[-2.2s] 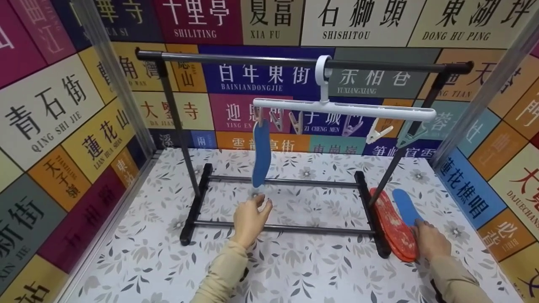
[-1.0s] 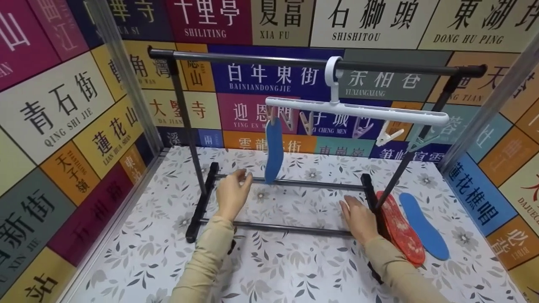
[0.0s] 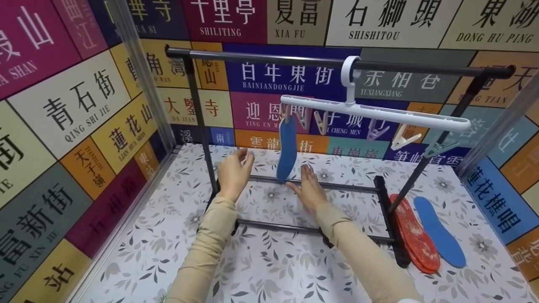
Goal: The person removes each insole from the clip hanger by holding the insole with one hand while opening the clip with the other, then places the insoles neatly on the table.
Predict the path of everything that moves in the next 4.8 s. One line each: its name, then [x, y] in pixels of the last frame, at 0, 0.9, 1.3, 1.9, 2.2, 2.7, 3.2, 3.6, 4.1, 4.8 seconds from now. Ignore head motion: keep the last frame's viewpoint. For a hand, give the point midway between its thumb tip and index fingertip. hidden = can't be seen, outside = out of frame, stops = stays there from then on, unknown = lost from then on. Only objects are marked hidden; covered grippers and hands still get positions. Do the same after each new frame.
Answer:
blue insole: [288, 149] [288, 149] [280, 150] [279, 153] [278, 154] [277, 158] [273, 165] [272, 168] [277, 171] [293, 175]
white clip hanger: [367, 111] [367, 111] [367, 111] [367, 111] [367, 111] [363, 106] [359, 103] [360, 105] [357, 103] [353, 106]
left hand: [256, 146] [253, 146] [255, 146] [261, 144] [267, 139] [278, 127] [281, 129] [279, 130] [278, 130] [276, 126]
right hand: [301, 170] [291, 158] [285, 166] [284, 169] [286, 169] [286, 173] [281, 179] [282, 180] [291, 184] [308, 190]

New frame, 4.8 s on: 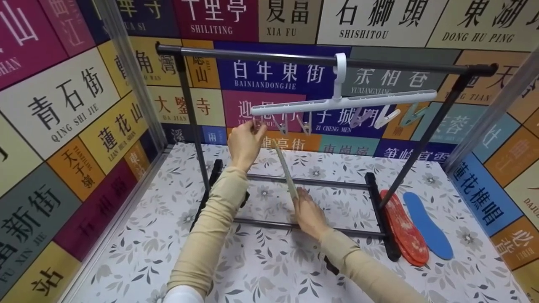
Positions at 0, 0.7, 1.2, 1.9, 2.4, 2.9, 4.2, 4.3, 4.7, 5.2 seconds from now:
blue insole: [286, 172] [292, 168] [293, 177] [330, 185] [364, 196] [397, 211] [432, 214] [433, 213] [427, 209] [421, 210]
white clip hanger: [344, 103] [330, 103] stops
left hand: [268, 124] [260, 128] [264, 146] [273, 167] [278, 177] [279, 189] [279, 196] stops
right hand: [301, 187] [310, 192] [316, 197] [354, 204] [388, 213] [426, 228] [458, 225] [456, 222] [445, 217] [432, 223]

